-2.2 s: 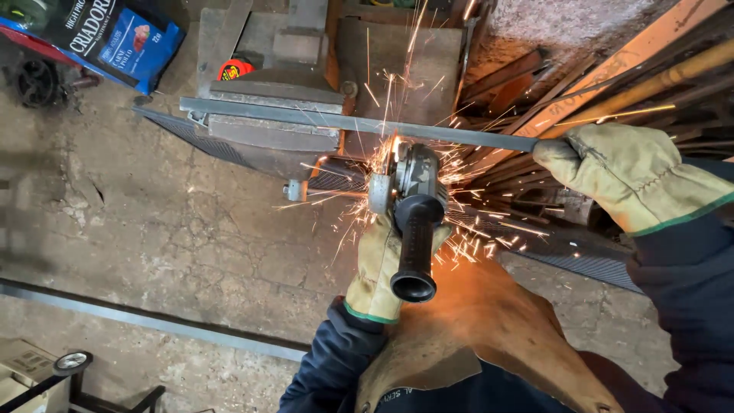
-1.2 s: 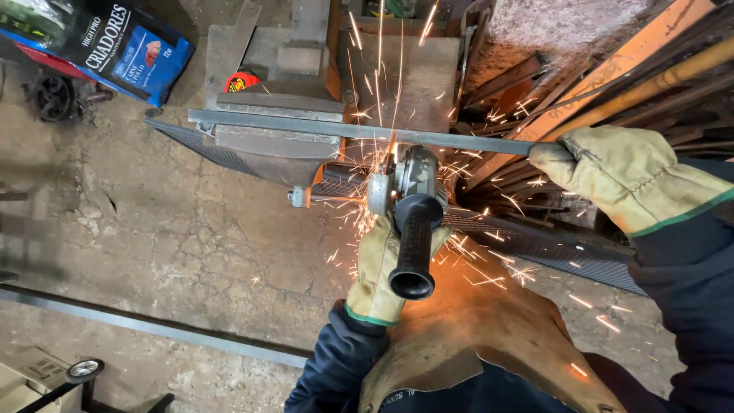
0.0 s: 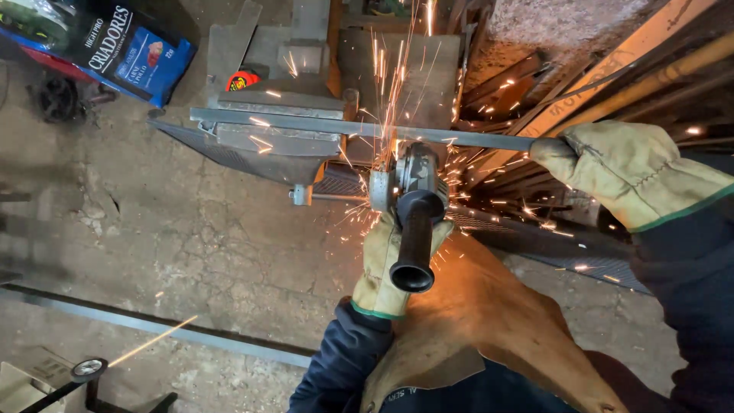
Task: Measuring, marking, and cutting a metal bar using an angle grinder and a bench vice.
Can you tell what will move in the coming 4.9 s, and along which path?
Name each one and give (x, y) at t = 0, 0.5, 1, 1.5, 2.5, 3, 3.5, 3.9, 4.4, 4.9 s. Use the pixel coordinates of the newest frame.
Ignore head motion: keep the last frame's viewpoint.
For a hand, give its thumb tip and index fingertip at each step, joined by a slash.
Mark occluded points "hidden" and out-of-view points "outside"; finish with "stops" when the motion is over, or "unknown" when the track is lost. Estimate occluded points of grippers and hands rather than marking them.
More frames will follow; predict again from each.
angle grinder: (415, 195) (415, 192) (415, 194) (415, 192) (418, 192) (420, 189) (418, 189) (418, 189) (417, 184) (410, 243)
long flat metal bar: (476, 140) (474, 140) (473, 139) (473, 140) (475, 142) (477, 142) (475, 142) (472, 144) (469, 139) (547, 176)
left hand: (387, 206)/(409, 191) (421, 215)/(421, 196) (379, 211)/(415, 201) (407, 211)/(419, 196) (386, 207)/(409, 193) (396, 206)/(425, 200) (395, 205)/(413, 193) (388, 208)/(412, 193) (389, 199)/(414, 182) (380, 243)/(409, 238)
right hand: (538, 163)/(573, 165) (539, 159)/(575, 163) (541, 162)/(583, 161) (542, 160)/(583, 160) (542, 165)/(572, 163) (545, 163)/(575, 163) (544, 163)/(578, 163) (542, 158)/(577, 159) (539, 152)/(566, 149) (578, 180)/(620, 178)

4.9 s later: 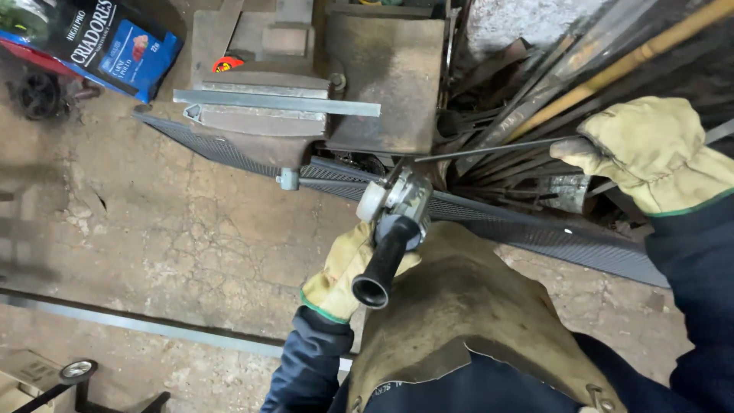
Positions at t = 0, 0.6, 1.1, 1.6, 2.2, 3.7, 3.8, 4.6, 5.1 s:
angle grinder: (398, 221) (441, 288) (460, 322) (456, 339) (402, 336) (413, 193) (416, 181) (416, 159) (429, 188)
long flat metal bar: (528, 145) (561, 183) (579, 217) (573, 228) (504, 152) (396, 65) stops
left hand: (369, 221)/(397, 217) (402, 291)/(442, 270) (445, 309)/(454, 323) (459, 369)/(447, 359) (419, 383)/(409, 343) (422, 274)/(426, 223) (448, 248)/(451, 201) (424, 233)/(422, 230) (471, 245)/(472, 226)
right hand: (560, 156)/(600, 153) (687, 193)/(723, 180) outside (609, 224)/(641, 231) (519, 195)/(518, 189) (425, 229)/(424, 216) (424, 226)/(426, 214) (419, 239)/(405, 224) (453, 246)/(439, 236)

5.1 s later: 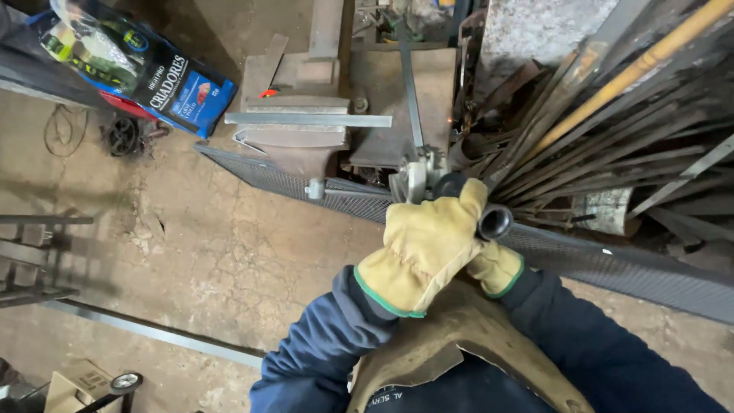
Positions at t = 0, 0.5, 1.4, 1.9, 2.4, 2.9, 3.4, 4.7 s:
angle grinder: (438, 187) (499, 195) (459, 113) (431, 74) (418, 93) stops
long flat metal bar: (411, 92) (411, 92) (367, 254) (258, 302) (134, 252) (132, 105) (158, 63) (79, 37)
short flat metal bar: (309, 119) (309, 119) (309, 119) (309, 119) (309, 119) (309, 119) (309, 119) (246, 94)
bench vice handle: (353, 193) (353, 193) (353, 193) (353, 193) (348, 199) (366, 191) (357, 193) (223, 191)
left hand: (469, 226)/(468, 206) (410, 228)/(425, 207) (366, 343)/(373, 348) (307, 391)/(321, 401) (236, 301)/(247, 319) (205, 147)/(220, 157) (223, 109)/(238, 109) (149, 84)/(159, 98)
right hand: (472, 252)/(458, 242) (494, 226)/(483, 208) (445, 132)/(450, 121) (417, 83)/(431, 76) (346, 232)/(361, 212) (373, 201)/(398, 198) (367, 196)/(395, 200) (140, 227)/(164, 172)

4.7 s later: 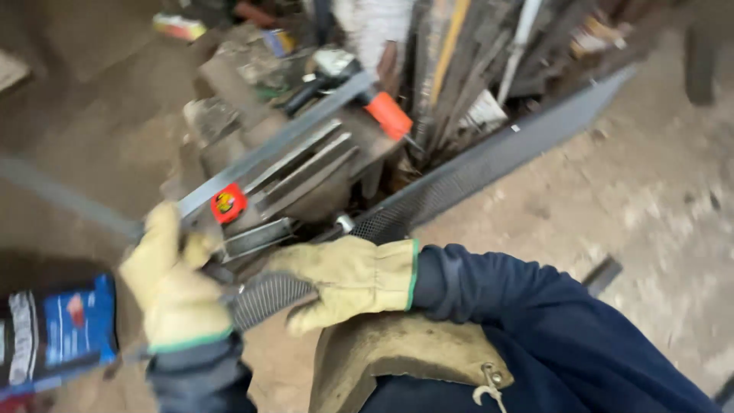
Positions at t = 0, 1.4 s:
long flat metal bar: (63, 197) (219, 103)
short flat metal bar: (275, 143) outside
left hand: (163, 208)/(180, 219) (374, 187)/(382, 188)
right hand: (295, 334)/(262, 269) outside

